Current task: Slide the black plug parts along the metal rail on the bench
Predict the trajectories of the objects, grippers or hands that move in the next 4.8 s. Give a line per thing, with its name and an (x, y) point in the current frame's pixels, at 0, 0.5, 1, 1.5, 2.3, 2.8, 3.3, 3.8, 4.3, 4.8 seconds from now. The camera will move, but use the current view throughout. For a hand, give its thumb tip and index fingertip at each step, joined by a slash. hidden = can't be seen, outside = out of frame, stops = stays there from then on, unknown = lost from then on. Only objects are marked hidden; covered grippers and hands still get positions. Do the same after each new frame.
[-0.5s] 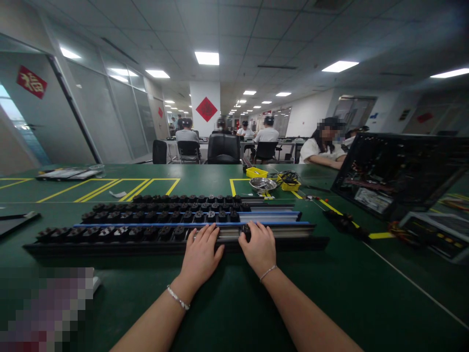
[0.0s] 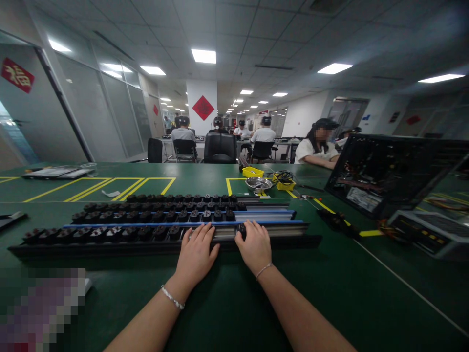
black plug part: (242, 230) (244, 230) (244, 230) (246, 230) (247, 231) (248, 230) (248, 231) (250, 230) stops
right hand: (241, 232)/(243, 223) (242, 232)/(243, 224) (243, 232)/(245, 225) (245, 232)/(248, 224) (246, 231)/(248, 223) (246, 231)/(248, 224) (248, 231)/(249, 225) stops

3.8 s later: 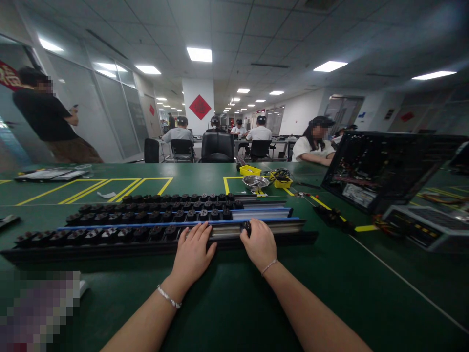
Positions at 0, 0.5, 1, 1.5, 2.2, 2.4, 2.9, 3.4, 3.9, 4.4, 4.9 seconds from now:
black plug part: (247, 228) (248, 228) (249, 228) (252, 228) (252, 228) (253, 229) (255, 228) (256, 228) (258, 227) stops
right hand: (246, 229)/(247, 224) (247, 229)/(247, 223) (248, 229)/(248, 224) (248, 230)/(250, 224) (249, 230)/(250, 227) (249, 230)/(250, 227) (252, 229)/(252, 225) (254, 229)/(254, 226) stops

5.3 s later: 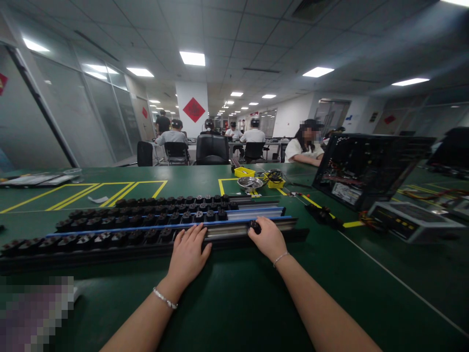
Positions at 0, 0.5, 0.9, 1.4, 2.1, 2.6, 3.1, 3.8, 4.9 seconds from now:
black plug part: (256, 227) (258, 226) (259, 227) (260, 226) (264, 225) (266, 225) (266, 225) (268, 225) (272, 224)
right hand: (253, 228)/(253, 225) (254, 228)/(256, 224) (254, 226)/(256, 225) (257, 225)/(258, 224) (260, 225)/(261, 223) (260, 225)/(262, 226) (262, 226)/(263, 224) (264, 225)/(265, 221) (268, 224)/(269, 224)

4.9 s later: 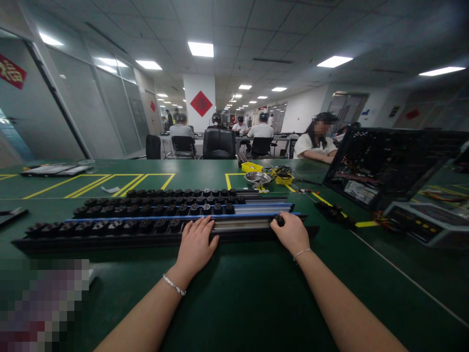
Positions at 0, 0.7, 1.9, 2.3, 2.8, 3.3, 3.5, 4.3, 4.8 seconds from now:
black plug part: (280, 220) (282, 221) (286, 220) (287, 220) (289, 220) (291, 221) (291, 220) (297, 220) (299, 220)
right hand: (276, 220)/(276, 220) (277, 220)/(280, 223) (281, 220)/(281, 221) (283, 220)/(284, 224) (284, 220)/(286, 219) (286, 220)/(287, 220) (287, 219)/(287, 219) (291, 219)/(292, 218) (293, 219)/(295, 219)

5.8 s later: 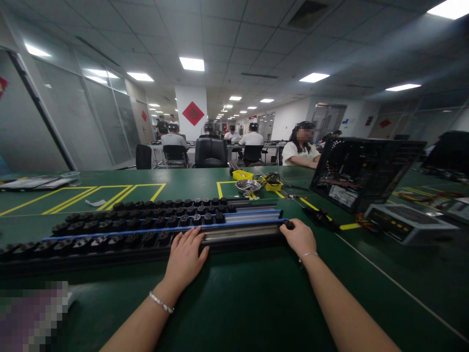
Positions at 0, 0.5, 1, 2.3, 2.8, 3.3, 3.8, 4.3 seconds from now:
right hand: (284, 224)/(285, 227) (286, 225)/(287, 229) (287, 225)/(292, 223) (289, 225)/(290, 220) (291, 225)/(292, 219) stops

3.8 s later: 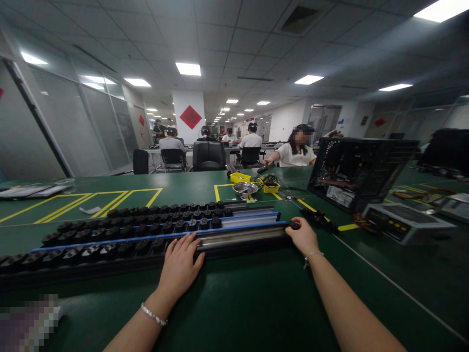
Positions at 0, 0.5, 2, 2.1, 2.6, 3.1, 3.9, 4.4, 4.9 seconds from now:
black plug part: (295, 226) (297, 226) (332, 232) (331, 231) (326, 227) (331, 222) hidden hidden hidden
left hand: (201, 253)/(202, 242) (202, 252)/(202, 241) (202, 253)/(198, 253) (203, 253)/(198, 253) (202, 253)/(198, 252) (201, 250)/(200, 243) (167, 244)/(162, 234) (172, 242)/(163, 232) (172, 243)/(161, 236)
right hand: (288, 227)/(290, 221) (289, 227)/(291, 222) (318, 230)/(325, 226) (324, 231)/(330, 226) (321, 230)/(325, 224) (327, 220)/(329, 215) (271, 228)/(266, 221) stops

